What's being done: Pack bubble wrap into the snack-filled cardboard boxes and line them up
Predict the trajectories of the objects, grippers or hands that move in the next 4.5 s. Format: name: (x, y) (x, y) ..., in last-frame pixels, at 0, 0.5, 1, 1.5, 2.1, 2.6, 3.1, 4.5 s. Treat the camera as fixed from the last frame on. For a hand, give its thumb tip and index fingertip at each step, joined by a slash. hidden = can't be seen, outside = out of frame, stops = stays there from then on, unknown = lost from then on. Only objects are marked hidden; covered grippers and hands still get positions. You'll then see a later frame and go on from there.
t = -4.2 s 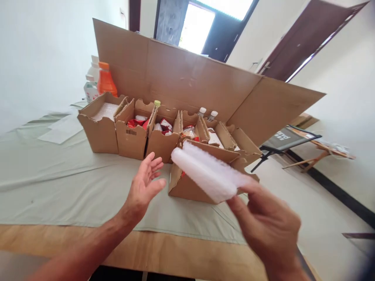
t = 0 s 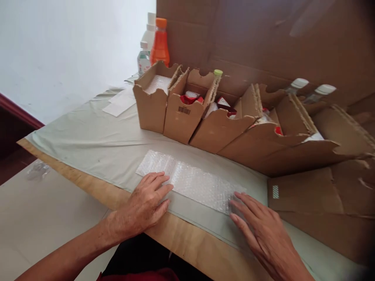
clear bubble wrap strip: (186, 181) (194, 183) (190, 183) (213, 231) (223, 250) (224, 218) (226, 214) (227, 223)
left hand: (166, 197)/(179, 189) (171, 182)/(180, 175) (148, 165)/(145, 156) (167, 161)/(170, 156) (171, 251)/(211, 259) (198, 228)/(201, 208) (196, 223)/(199, 199) (201, 220)/(211, 209)
right hand: (230, 214)/(226, 201) (212, 207)/(208, 190) (234, 194)/(233, 187) outside/(248, 250) outside outside (229, 269)/(217, 245) (236, 254)/(235, 238)

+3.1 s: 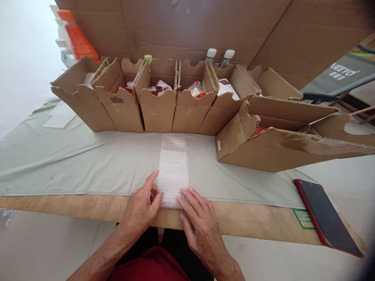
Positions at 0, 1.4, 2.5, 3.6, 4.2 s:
clear bubble wrap strip: (174, 173) (173, 179) (170, 193) hidden (261, 148)
open cardboard box with snack packets: (284, 139) (284, 139) (284, 139) (295, 145) (299, 152)
left hand: (158, 191)/(158, 172) (160, 186)/(166, 175) (168, 198)/(166, 181) (258, 150)/(271, 156) (254, 158)/(272, 163)
right hand: (188, 213)/(175, 199) (187, 199)/(183, 187) (180, 203)/(175, 196) unknown

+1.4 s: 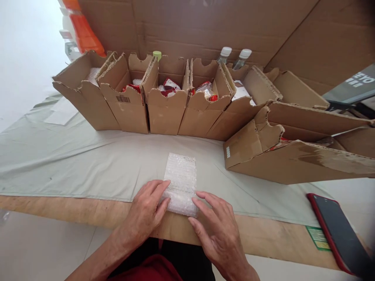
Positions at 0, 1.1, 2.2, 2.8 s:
clear bubble wrap strip: (180, 189) (176, 205) hidden (272, 161)
open cardboard box with snack packets: (293, 147) (293, 147) (299, 162) (303, 171)
left hand: (165, 195)/(171, 182) (174, 211)/(172, 190) (281, 164)/(296, 173) (275, 173)/(297, 180)
right hand: (195, 211)/(191, 199) (187, 216)/(182, 208) unknown

